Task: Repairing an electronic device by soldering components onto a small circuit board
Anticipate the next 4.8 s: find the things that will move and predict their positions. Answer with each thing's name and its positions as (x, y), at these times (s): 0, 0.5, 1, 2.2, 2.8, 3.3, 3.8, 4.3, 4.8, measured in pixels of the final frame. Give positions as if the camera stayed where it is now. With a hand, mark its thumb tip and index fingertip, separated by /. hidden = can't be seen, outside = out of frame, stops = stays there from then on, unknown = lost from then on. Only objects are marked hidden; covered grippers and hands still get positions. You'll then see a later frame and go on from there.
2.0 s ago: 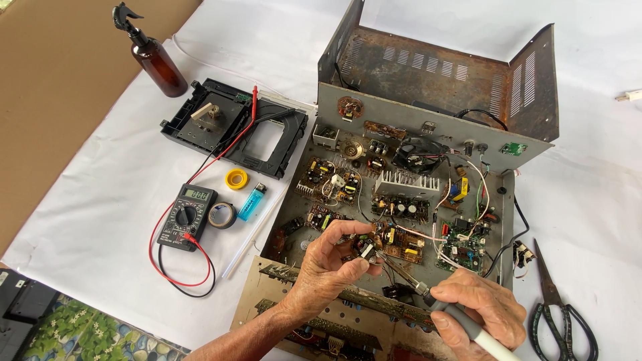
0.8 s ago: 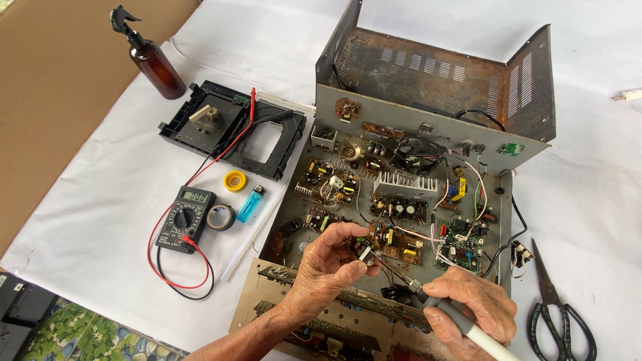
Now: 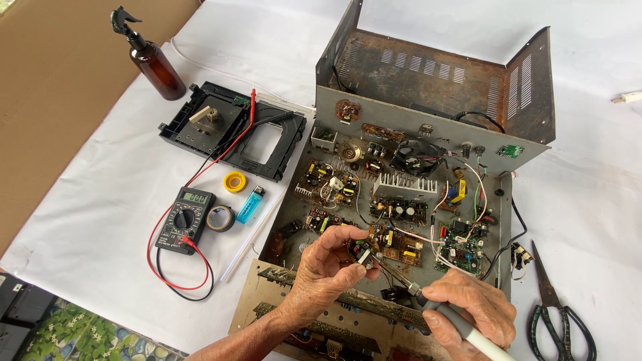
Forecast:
right hand: (426, 307)/(427, 286) (433, 306)/(431, 286) (432, 313)/(433, 292) (415, 311)/(417, 299) (424, 311)/(427, 296) stops

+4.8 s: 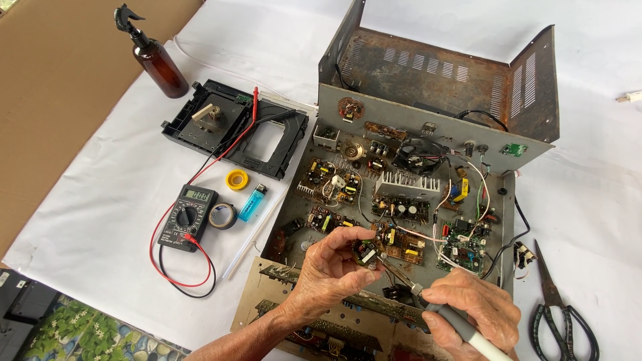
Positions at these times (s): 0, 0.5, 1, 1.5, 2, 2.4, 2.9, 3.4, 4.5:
grey and white soldering iron: (440, 308) (439, 302) (430, 310) (434, 309) (434, 313) (439, 304) (434, 311) (427, 312) (412, 317)
left hand: (372, 273)/(373, 238) (359, 253)/(370, 234) (361, 252)/(366, 237) (359, 251)/(363, 233) (358, 249)/(362, 225) (362, 256)/(367, 234) (362, 255)/(366, 232) (368, 262)/(367, 235) (366, 262)/(366, 234)
right hand: (424, 307)/(427, 291) (426, 304)/(429, 283) (412, 309)/(414, 289) (417, 310)/(418, 289) (421, 311)/(422, 293) (423, 307)/(425, 286) (419, 310)/(427, 294) (409, 309)/(417, 292) (391, 317)/(397, 302)

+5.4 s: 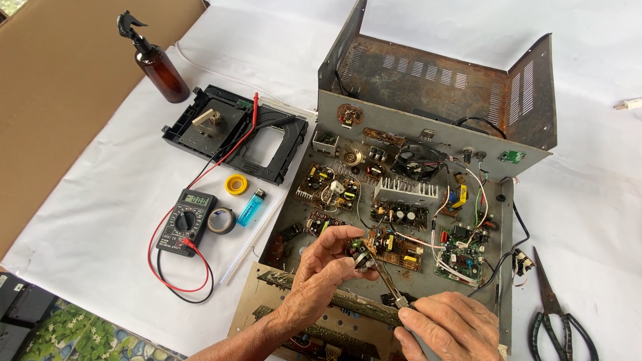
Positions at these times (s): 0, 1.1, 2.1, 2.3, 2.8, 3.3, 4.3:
small circuit board with transformer: (359, 254) (364, 250) (360, 245) (310, 209) (255, 212) (264, 224) (271, 226)
grey and white soldering iron: (411, 323) (427, 330) (449, 327) (457, 322) (414, 317) (420, 318) outside
left hand: (354, 259)/(366, 235) (361, 258)/(365, 236) (353, 251)/(357, 224) (306, 223)/(305, 192) (250, 217)/(254, 197) (255, 225)/(268, 211) (267, 228)/(276, 217)
right hand: (395, 323)/(398, 307) (410, 323)/(414, 312) (428, 327)/(436, 312) (436, 317)/(445, 301) (411, 312)/(419, 294) (410, 311)/(415, 296) (554, 338)/(581, 331)

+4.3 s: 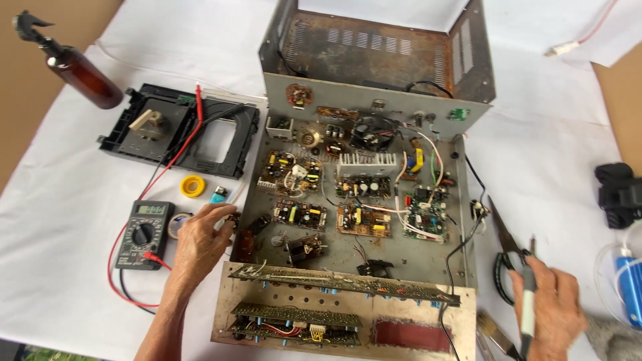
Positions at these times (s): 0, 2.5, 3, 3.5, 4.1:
grey and white soldering iron: (529, 286) (490, 294) stops
smartphone in orange case: hidden hidden hidden (589, 347) (576, 343)
left hand: (229, 223)/(237, 211) outside/(407, 333) unknown

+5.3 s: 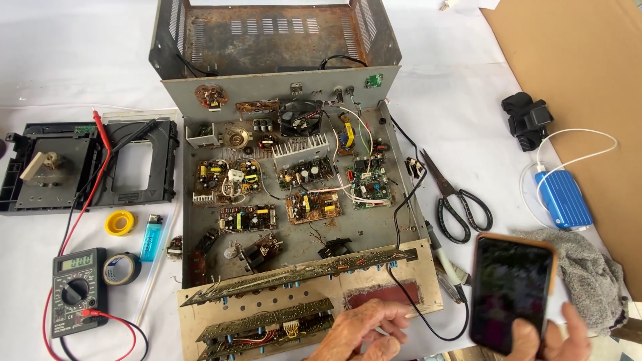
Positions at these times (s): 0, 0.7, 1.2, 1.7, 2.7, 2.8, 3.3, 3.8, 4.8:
smartphone in orange case: (511, 295) (436, 305) (429, 302) (427, 296) (429, 284) (430, 284) (431, 285) (432, 291) (428, 287)
left hand: (398, 339)/(408, 314) (400, 297)/(421, 287) (395, 295)/(421, 291) (389, 286)/(423, 282) (393, 275)/(426, 266) (393, 274)/(428, 264) (396, 277)/(431, 271) (393, 281)/(419, 273) (393, 278)/(422, 278)
right hand: (522, 324)/(566, 306) (475, 347)/(493, 314) (444, 351)/(447, 305) (472, 360)/(487, 338) outside/(433, 322) outside/(433, 326) outside/(419, 322) outside/(505, 328) (423, 338)/(439, 330)

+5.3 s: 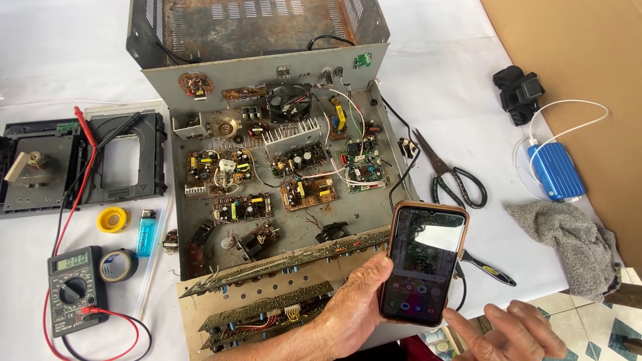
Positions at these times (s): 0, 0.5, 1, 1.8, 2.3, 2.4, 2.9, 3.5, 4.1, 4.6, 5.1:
left hand: (387, 256)/(421, 256) (387, 253)/(417, 245) (381, 252)/(419, 252) (382, 253)/(415, 249) (384, 254)/(417, 258) (383, 252)/(415, 249) stops
right hand: (447, 345)/(453, 314) (439, 353)/(443, 312) (440, 351)/(446, 304) (434, 358)/(433, 309) (445, 357)/(448, 308) (445, 360)/(449, 310) outside/(444, 310) outside/(430, 314) (410, 360)/(407, 316) (413, 346)/(405, 315) outside/(437, 305)

